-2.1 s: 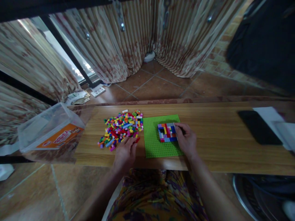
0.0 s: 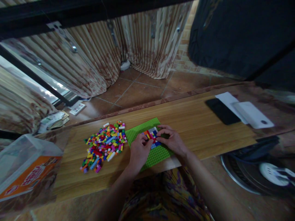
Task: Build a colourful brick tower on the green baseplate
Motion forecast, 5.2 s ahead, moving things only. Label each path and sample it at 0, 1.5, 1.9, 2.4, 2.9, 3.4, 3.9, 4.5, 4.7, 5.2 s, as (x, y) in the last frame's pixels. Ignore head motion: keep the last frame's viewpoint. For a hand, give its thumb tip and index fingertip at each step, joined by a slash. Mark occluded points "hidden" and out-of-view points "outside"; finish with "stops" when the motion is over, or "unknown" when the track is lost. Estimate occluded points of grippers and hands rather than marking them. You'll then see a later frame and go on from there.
red brick: (153, 138) (160, 133) stops
small orange brick: hidden hidden hidden hidden hidden hidden (114, 134) (148, 131) stops
green baseplate with brick tower: (148, 143) (154, 133) stops
left hand: (152, 140)/(148, 141) (149, 139)/(148, 130) (150, 140)/(149, 131) (150, 139)/(149, 131) (151, 140)/(150, 132) (109, 134)/(108, 130) (116, 134)/(118, 132) (148, 134)/(150, 131) stops
right hand: (156, 138)/(158, 137) (166, 122)/(165, 121) (147, 116)/(147, 115) (147, 117)/(148, 117) (158, 120)/(158, 118) (161, 122)/(161, 122) stops

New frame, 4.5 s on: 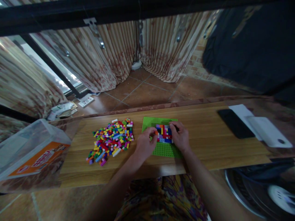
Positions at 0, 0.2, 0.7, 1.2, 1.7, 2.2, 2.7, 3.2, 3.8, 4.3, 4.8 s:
left hand: (156, 135)/(158, 133) (157, 135)/(159, 130) (157, 135)/(159, 132) (158, 136)/(158, 131) (159, 132)/(156, 128) (159, 132)/(156, 128) (141, 143)/(144, 141) (131, 140)/(132, 139) (132, 137)/(133, 138) (134, 137)/(136, 140) (151, 139)/(155, 139)

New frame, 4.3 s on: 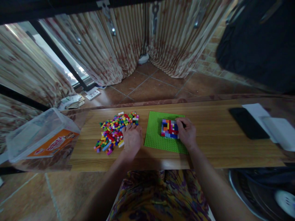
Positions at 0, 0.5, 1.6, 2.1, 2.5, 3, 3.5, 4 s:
small pink brick: hidden (159, 132) (169, 127) (168, 128) (168, 130) (168, 131) (152, 133) (136, 134)
left hand: (139, 130)/(141, 133) (157, 133)/(161, 133) (168, 130)/(172, 130) (166, 130)/(170, 127) (166, 134)/(170, 131) (166, 135)/(170, 132) (165, 136)/(170, 132) (131, 139)/(134, 134)
right hand: (179, 121)/(175, 122) (179, 121)/(175, 122) (179, 120)/(175, 121) (179, 120)/(175, 122) (179, 120)/(175, 121) (179, 120)/(175, 122) (179, 121)/(175, 122) (172, 123)/(172, 122)

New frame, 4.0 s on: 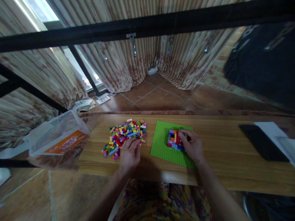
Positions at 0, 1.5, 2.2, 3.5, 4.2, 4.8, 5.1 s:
long white brick: hidden (130, 150) hidden (128, 145) stops
left hand: (138, 145)/(141, 141) (129, 153)/(131, 150) (128, 145)/(130, 145) (128, 146)/(130, 142) (133, 146)/(129, 145) stops

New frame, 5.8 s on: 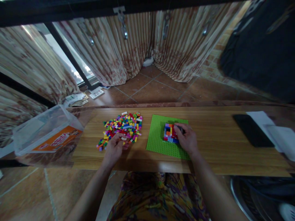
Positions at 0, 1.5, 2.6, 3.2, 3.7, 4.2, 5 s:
long white brick: (124, 139) (127, 141) (127, 141) (127, 141) (127, 141) (161, 138) (166, 135)
left hand: (125, 140)/(125, 138) (164, 132)/(166, 130) (166, 128)/(165, 131) (126, 148)/(129, 146) (124, 143)/(126, 142) (159, 139)/(161, 140) (166, 135)/(165, 136)

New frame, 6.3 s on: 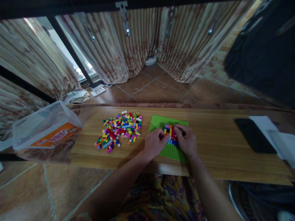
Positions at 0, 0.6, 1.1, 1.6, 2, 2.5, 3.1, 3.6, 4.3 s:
left hand: (169, 136)/(163, 138) (168, 136)/(163, 140) (168, 136)/(163, 139) (168, 136)/(163, 140) (168, 136)/(163, 140) (168, 136)/(163, 140) (166, 138)/(163, 141) (113, 149)/(113, 149) (115, 150)/(113, 149)

